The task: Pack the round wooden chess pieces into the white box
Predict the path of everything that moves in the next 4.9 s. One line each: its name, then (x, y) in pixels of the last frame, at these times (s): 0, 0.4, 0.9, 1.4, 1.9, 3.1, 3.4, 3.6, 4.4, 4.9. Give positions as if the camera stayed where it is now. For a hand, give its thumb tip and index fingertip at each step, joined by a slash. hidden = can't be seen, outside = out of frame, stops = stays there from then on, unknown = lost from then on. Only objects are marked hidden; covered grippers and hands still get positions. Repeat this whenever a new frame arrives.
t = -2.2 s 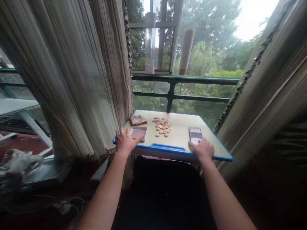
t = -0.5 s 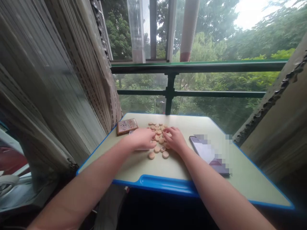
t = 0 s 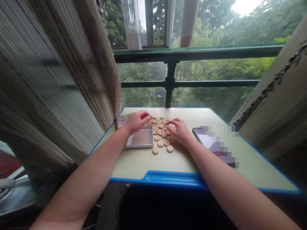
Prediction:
left hand: (152, 116)/(151, 119) (146, 111)/(144, 119) (134, 102)/(133, 112) (136, 116)/(132, 123) (139, 119)/(136, 126) (140, 127)/(137, 128) (137, 120)/(133, 125) (138, 119)/(135, 125) (139, 120)/(136, 125) (136, 119)/(134, 125)
right hand: (168, 126)/(167, 125) (159, 120)/(158, 121) (160, 124)/(159, 123) (158, 133)/(160, 132) (157, 127)/(158, 128) (165, 125)/(164, 122) (166, 119)/(166, 118) (162, 123)/(162, 123) (163, 127)/(164, 129) (172, 124)/(171, 124)

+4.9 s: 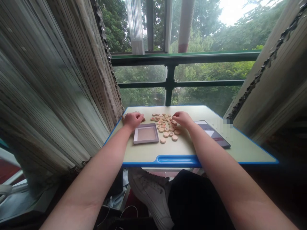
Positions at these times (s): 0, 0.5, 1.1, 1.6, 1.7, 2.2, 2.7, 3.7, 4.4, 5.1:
left hand: (143, 115)/(140, 120) (144, 115)/(142, 120) (142, 115)/(140, 119) (141, 115)/(140, 120) (141, 115)/(140, 119) (140, 113)/(139, 119) (149, 117)/(146, 121) (152, 122)/(150, 122) (149, 119)/(148, 122) (149, 119)/(151, 120)
right hand: (173, 118)/(173, 119) (175, 120)/(175, 120) (173, 120)/(173, 119) (169, 120)/(171, 119) (170, 120)/(171, 118) (176, 119)/(173, 120) (176, 124)/(173, 123) (178, 118)/(174, 119) (169, 120)/(168, 120) (172, 114)/(168, 113)

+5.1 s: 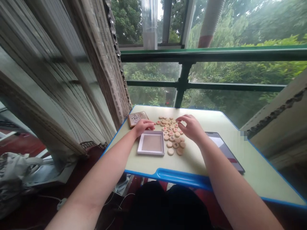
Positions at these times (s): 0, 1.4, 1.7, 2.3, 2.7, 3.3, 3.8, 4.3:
left hand: (154, 124)/(156, 125) (156, 125)/(155, 126) (156, 123)/(152, 127) (155, 125)/(152, 128) stops
right hand: (179, 122)/(176, 121) (169, 124)/(166, 122) (160, 128)/(157, 129) (168, 124)/(168, 127) (170, 126)/(168, 127) (170, 126)/(168, 124) (173, 127)/(170, 126) (166, 140)/(169, 136)

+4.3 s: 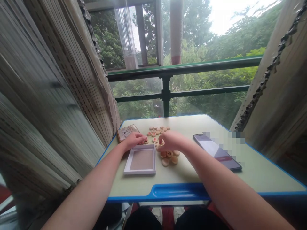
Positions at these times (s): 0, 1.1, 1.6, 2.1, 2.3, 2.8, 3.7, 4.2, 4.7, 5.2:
round wooden chess piece: (166, 162) (166, 162) (166, 162) (166, 164) (166, 164) (165, 161) (166, 170) stops
round wooden chess piece: (175, 160) (175, 160) (175, 160) (175, 160) (175, 160) (175, 160) (175, 160) (175, 166) (177, 168) hidden
left hand: (147, 138)/(146, 142) (148, 141)/(142, 139) (145, 138)/(143, 141) (145, 138)/(143, 141) (144, 137)/(142, 140) (143, 135)/(143, 138) (145, 145)/(143, 148) (145, 149)/(138, 149) (145, 149)/(138, 149) (145, 140)/(140, 146)
right hand: (158, 151)/(161, 146) (160, 162)/(163, 154) (162, 152)/(165, 157) (168, 168)/(162, 159) (167, 168)/(163, 160) (165, 162)/(162, 156) (165, 156)/(169, 159) (175, 167)/(180, 162) (177, 170)/(182, 163) (170, 170)/(177, 164)

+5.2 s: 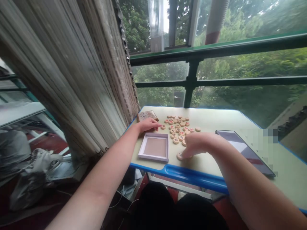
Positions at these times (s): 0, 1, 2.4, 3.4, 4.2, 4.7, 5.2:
left hand: (162, 126)/(158, 130) (149, 127)/(157, 129) (153, 133)/(158, 134) stops
right hand: (184, 156)/(192, 152) (193, 148)/(190, 142) (196, 154)/(188, 148) (197, 142)/(195, 142) (199, 142)/(197, 143) (183, 155)/(187, 153) (181, 160)/(183, 162)

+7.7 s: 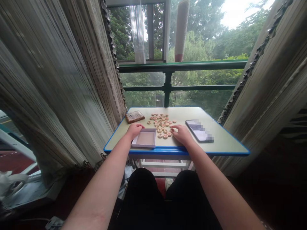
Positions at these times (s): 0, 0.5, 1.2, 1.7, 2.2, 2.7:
left hand: (141, 128)/(145, 128) (141, 128)/(145, 128) (141, 128)/(145, 128) (141, 127)/(144, 128) (145, 119)/(146, 122) (151, 120)/(150, 123)
right hand: (172, 130)/(171, 128) (175, 128)/(173, 127) (179, 126)/(178, 127) (167, 125)/(167, 124) (169, 124)/(167, 125) (177, 120)/(174, 120)

